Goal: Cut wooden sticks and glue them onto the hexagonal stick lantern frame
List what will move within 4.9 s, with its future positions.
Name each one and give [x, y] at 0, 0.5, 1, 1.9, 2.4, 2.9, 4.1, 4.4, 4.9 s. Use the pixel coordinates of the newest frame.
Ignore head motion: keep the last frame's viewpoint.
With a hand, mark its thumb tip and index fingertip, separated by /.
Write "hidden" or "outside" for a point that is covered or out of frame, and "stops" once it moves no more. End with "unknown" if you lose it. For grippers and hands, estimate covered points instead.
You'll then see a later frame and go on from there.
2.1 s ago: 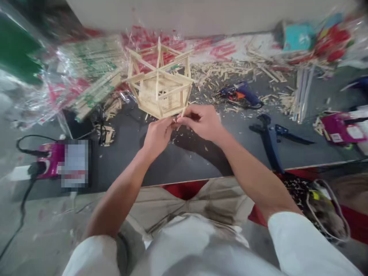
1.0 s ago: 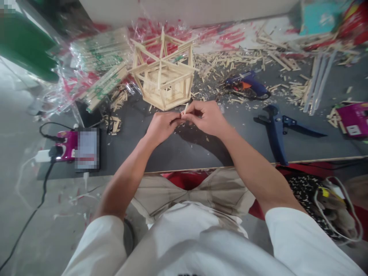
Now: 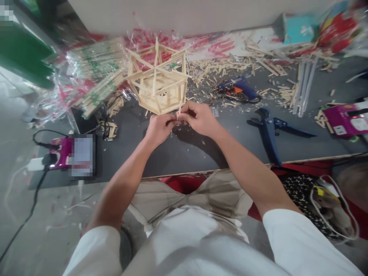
blue cutting pliers: [270, 129] [270, 129] [270, 129] [270, 129] [270, 129] [271, 134] [200, 128] [200, 129] [196, 130]
short wooden stick: [179, 112] [180, 112] [180, 113] [185, 115] [184, 119] [181, 120] [184, 125] [183, 125] [181, 126]
left hand: [177, 121]/[180, 122] [178, 122]/[181, 123] [179, 124]/[180, 128] [190, 116]/[191, 129] [187, 126]/[187, 133] [186, 125]/[184, 133] [180, 132]/[182, 139] stops
right hand: [177, 116]/[182, 118] [178, 116]/[182, 117] [176, 119]/[182, 120] [179, 113]/[189, 120] [175, 120]/[184, 125] [262, 142]/[285, 119] [200, 137]/[204, 142] [199, 138]/[203, 142] [193, 135]/[205, 143]

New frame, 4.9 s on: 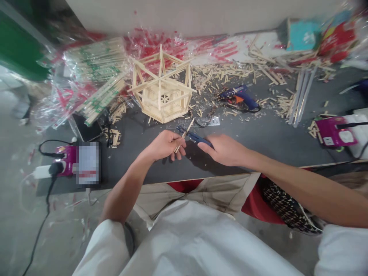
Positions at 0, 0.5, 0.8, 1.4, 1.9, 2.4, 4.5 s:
blue cutting pliers: [199, 140] [204, 148] [209, 147] [209, 147] [209, 148] [227, 135] [246, 135]
short wooden stick: [184, 136] [189, 144] [194, 143] [194, 139] [194, 141] [167, 148] [73, 124]
left hand: [182, 142]/[184, 149] [185, 150]/[189, 158] [190, 150]/[193, 158] [189, 148]/[194, 156] [189, 150]/[194, 160] [176, 142]/[171, 146] [105, 113]/[94, 115]
right hand: [196, 144]/[206, 151] [202, 151]/[209, 155] [207, 151]/[212, 154] [204, 152]/[216, 157] [206, 151]/[215, 156] [226, 142]/[239, 140] [242, 139]/[255, 125]

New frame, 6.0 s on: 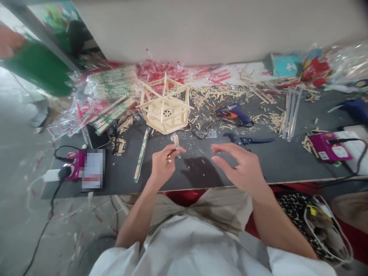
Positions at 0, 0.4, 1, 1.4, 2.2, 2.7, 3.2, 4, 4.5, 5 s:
short wooden stick: [170, 158] [176, 164] [181, 170] [164, 192] [178, 171] [185, 159] [181, 158] [176, 156] [172, 163] [172, 163]
clear green-printed chopstick wrapper: [176, 143] [182, 148] [196, 157] [183, 173] hidden hidden hidden hidden hidden hidden
wooden chopstick: hidden hidden [208, 149] [220, 155] [213, 169] [207, 157] [193, 143] [190, 147] [185, 154] [185, 154]
wooden chopstick: hidden hidden [208, 151] [222, 158] [214, 172] [207, 161] [204, 151] [220, 144] [201, 126] [198, 121]
left hand: [175, 150]/[183, 153] [173, 160]/[183, 153] [180, 163]/[186, 164] [161, 176]/[167, 184] unknown
right hand: [213, 157]/[212, 146] [181, 145]/[185, 152] [213, 144]/[204, 148] [255, 140]/[245, 150] [236, 151]/[231, 160] [232, 140]/[226, 148] [227, 135]/[224, 144] [257, 129]/[245, 137] [210, 113]/[208, 118] [191, 127]/[191, 133]

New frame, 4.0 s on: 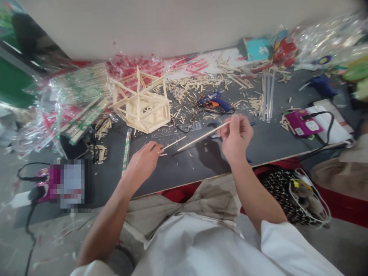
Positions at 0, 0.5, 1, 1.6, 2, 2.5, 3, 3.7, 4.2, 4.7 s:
short wooden stick: [163, 155] [160, 163] stops
wooden chopstick: [174, 143] [167, 151] stops
wooden chopstick: [204, 136] [179, 119] [179, 115] [166, 123] [168, 121] [166, 123] [166, 125] [167, 125] [170, 124] [167, 125]
left hand: [159, 151]/[163, 149] [168, 135]/[175, 126] [173, 134]/[168, 112] [174, 135]/[176, 124] [170, 134]/[172, 133] [167, 135]/[167, 140] [170, 135]/[164, 143] [168, 138]/[164, 143] [168, 136]/[170, 138] [166, 138]/[165, 144]
right hand: [235, 115]/[227, 125] [184, 104]/[186, 110] [170, 122]/[173, 128] [163, 133]/[166, 134] [163, 130]/[172, 132] [162, 134]/[169, 135] [163, 136]/[168, 136] stops

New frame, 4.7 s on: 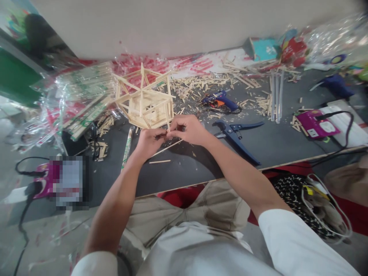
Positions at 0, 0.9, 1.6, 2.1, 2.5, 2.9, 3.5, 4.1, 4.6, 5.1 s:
blue cutting pliers: [233, 134] [233, 134] [233, 134] [233, 134] [233, 134] [233, 134] [233, 134] [237, 140] [235, 137] [203, 146]
wooden chopstick: [168, 123] [169, 124] [176, 111] [181, 110] [181, 115] [178, 115] [181, 116] [182, 122] stops
left hand: [167, 136]/[166, 142] [171, 137]/[165, 144] [171, 135]/[171, 137] [176, 132]/[180, 143] [178, 132]/[181, 146] [176, 130]/[178, 145] [179, 133]/[178, 145] [180, 135]/[178, 148] stops
right hand: [166, 135]/[171, 135] [166, 136]/[173, 135] [165, 134]/[174, 132] [166, 133]/[180, 133] [168, 131]/[180, 136] [165, 130]/[177, 135] [167, 132]/[176, 136] [235, 155]/[236, 126] [239, 144]/[236, 144] [200, 153]/[201, 154]

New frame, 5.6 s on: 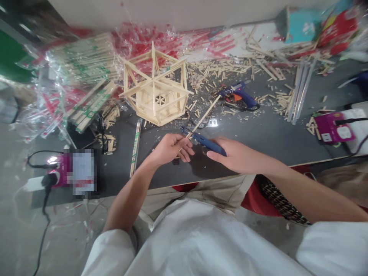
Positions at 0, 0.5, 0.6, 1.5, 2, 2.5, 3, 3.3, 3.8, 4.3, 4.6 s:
blue cutting pliers: [208, 144] [208, 144] [207, 145] [203, 144] [217, 151] [233, 137] [259, 134] [260, 132] [259, 137] stops
wooden chopstick: [201, 121] [203, 122] [202, 122] [198, 124] [206, 133] [177, 138] [172, 141] [177, 140] hidden hidden hidden
left hand: [195, 139]/[189, 148] [191, 141]/[190, 150] [190, 141]/[189, 149] [187, 143]/[190, 152] [198, 150]/[203, 160] [175, 143]/[179, 146] [166, 143]/[169, 139] [174, 138]/[179, 136] [174, 130]/[177, 129] stops
right hand: [205, 152]/[206, 152] [205, 152]/[207, 153] [204, 153]/[206, 154] [201, 148]/[211, 157] [215, 154]/[223, 160] [232, 142]/[241, 144] [256, 140]/[264, 128] [254, 138]/[267, 122] [212, 78]/[208, 81] [200, 83]/[198, 84] [216, 68]/[208, 73]

